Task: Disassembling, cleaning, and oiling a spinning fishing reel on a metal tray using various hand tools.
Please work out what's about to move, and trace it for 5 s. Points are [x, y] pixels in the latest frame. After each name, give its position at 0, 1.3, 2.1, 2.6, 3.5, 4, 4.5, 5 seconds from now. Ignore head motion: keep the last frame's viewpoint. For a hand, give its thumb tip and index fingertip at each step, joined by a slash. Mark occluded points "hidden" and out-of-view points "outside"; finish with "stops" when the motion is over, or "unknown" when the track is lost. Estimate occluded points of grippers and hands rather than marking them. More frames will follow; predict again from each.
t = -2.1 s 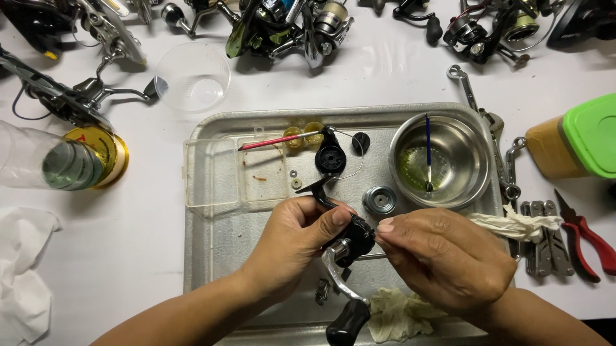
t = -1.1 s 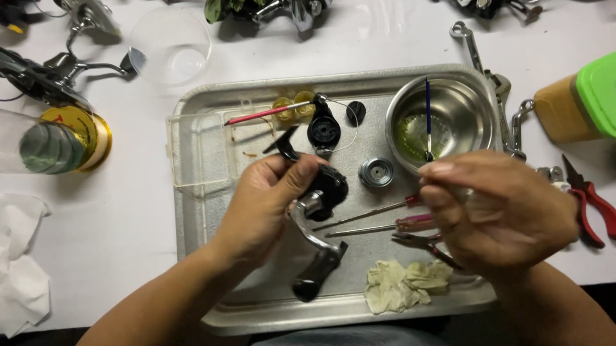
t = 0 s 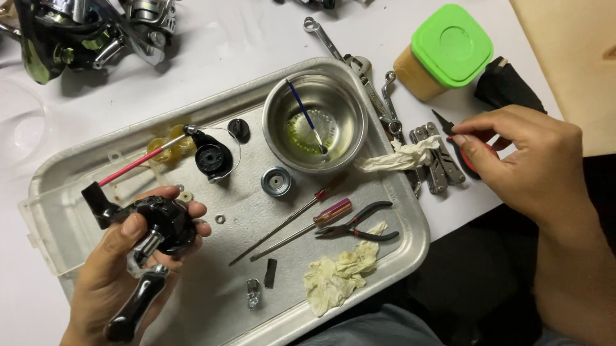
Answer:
black fishing reel body with crank handle: [162, 226] [189, 241] [213, 293] [201, 324] [211, 268] stops
red and black needle-nose pliers: [462, 144] [495, 135] [268, 206] [287, 221] [338, 252] [339, 252] [335, 258] [330, 251]
left hand: [137, 222]/[173, 194] [183, 239]/[203, 219] [210, 308]/[243, 280] outside/[237, 318] [218, 274]/[234, 258] [221, 270]/[239, 256] [222, 273]/[240, 257] [231, 275]/[240, 259]
right hand: [457, 135]/[457, 129] [502, 144]/[512, 132] [291, 236]/[288, 192] [303, 232]/[285, 202] [318, 271]/[307, 257] [318, 271]/[306, 255] [310, 276]/[301, 264] [308, 274]/[293, 256]

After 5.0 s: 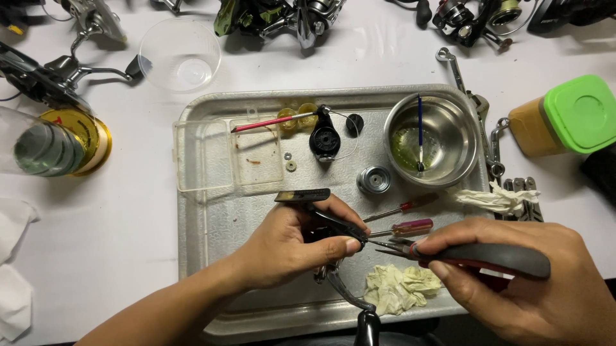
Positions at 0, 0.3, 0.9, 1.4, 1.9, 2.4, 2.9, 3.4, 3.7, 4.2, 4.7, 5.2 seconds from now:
black fishing reel body with crank handle: [341, 232] [339, 235] [337, 231] [339, 234] [341, 235] [341, 236] [331, 237] [316, 238] [311, 240] [304, 237] stops
red and black needle-nose pliers: [454, 256] [450, 249] [461, 237] [450, 238] [447, 240] [445, 240] [435, 247] [428, 272] [421, 291] [435, 286] [429, 276] [426, 273]
left hand: [358, 244]/[363, 234] [359, 247]/[364, 237] [344, 234]/[361, 226] [350, 239]/[364, 230] [351, 239]/[365, 233] [352, 242]/[364, 234] [354, 256]/[355, 241] [342, 255]/[338, 236] [338, 260]/[338, 239] [329, 251]/[328, 232] [327, 257]/[326, 236] [326, 257]/[325, 237]
right hand: [437, 268]/[421, 248] [435, 265]/[418, 249] [446, 247]/[439, 232] [435, 251]/[427, 236] [428, 253]/[422, 241] [426, 258]/[419, 243] [416, 266]/[410, 247] [399, 280]/[394, 259] [399, 285]/[393, 264] [410, 285]/[400, 264] [404, 278]/[398, 262] [400, 277]/[395, 260]

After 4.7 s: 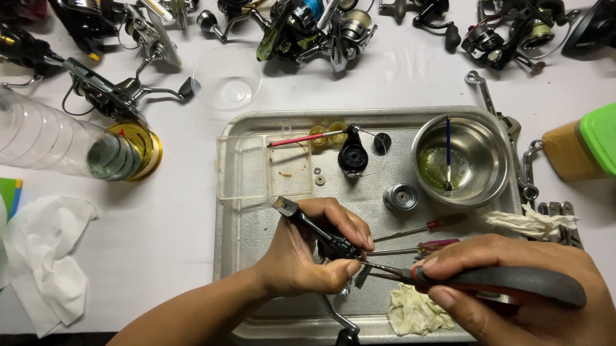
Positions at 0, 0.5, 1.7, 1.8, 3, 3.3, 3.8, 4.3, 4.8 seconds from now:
black fishing reel body with crank handle: [335, 247] [336, 247] [334, 242] [333, 236] [346, 233] [348, 232] [354, 234] [349, 230] [348, 238]
red and black needle-nose pliers: [459, 281] [457, 278] [477, 271] [465, 267] outside outside outside stops
left hand: [358, 266]/[357, 245] [356, 266]/[356, 247] [356, 258]/[354, 240] [353, 250]/[351, 235] [364, 251]/[358, 230] [367, 251]/[361, 230] [373, 249]/[368, 227] [368, 244]/[364, 223] [370, 228]/[366, 226]
right hand: [432, 291]/[427, 275] [429, 289]/[424, 273] [458, 282]/[448, 264] [459, 280]/[448, 255] outside [604, 258]/[608, 249] [550, 246]/[558, 232] [378, 242]/[377, 231] [386, 237]/[391, 236]

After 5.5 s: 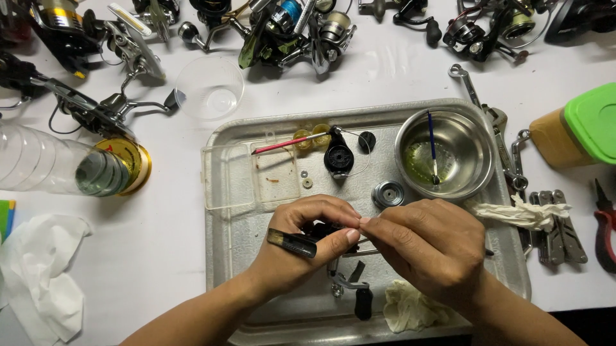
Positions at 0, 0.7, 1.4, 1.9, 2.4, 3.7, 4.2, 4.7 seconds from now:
black fishing reel body with crank handle: [325, 236] [331, 245] [334, 248] [335, 243] [334, 242] [325, 239] [324, 238] [321, 236]
left hand: [360, 233]/[358, 231] [351, 228]/[353, 231] [355, 232]/[346, 237] [345, 216]/[342, 226] [344, 216]/[338, 226] [358, 245]/[352, 239] [358, 258]/[352, 241] [360, 243]/[359, 235]
right hand: [371, 232]/[367, 221] [353, 234]/[353, 224] [355, 243]/[361, 232] [360, 240]/[363, 241] [360, 242]/[362, 238] [369, 241]/[365, 244] [364, 257]/[374, 239] [365, 240]/[385, 214]

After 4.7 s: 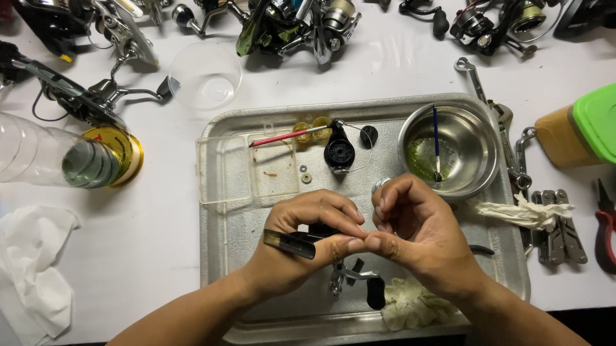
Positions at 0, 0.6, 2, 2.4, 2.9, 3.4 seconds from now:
black fishing reel body with crank handle: [321, 235] [324, 237] [335, 239] [338, 239] [342, 249] [341, 241]
left hand: [363, 244]/[361, 235] [367, 244]/[364, 236] [362, 242]/[358, 243] [361, 236]/[359, 237] [359, 238]/[357, 239] [358, 232]/[355, 234]
right hand: [368, 240]/[388, 213] [367, 240]/[383, 214] [369, 244]/[367, 232] [372, 238]/[370, 230] [379, 243]/[373, 234] [367, 231]/[368, 224]

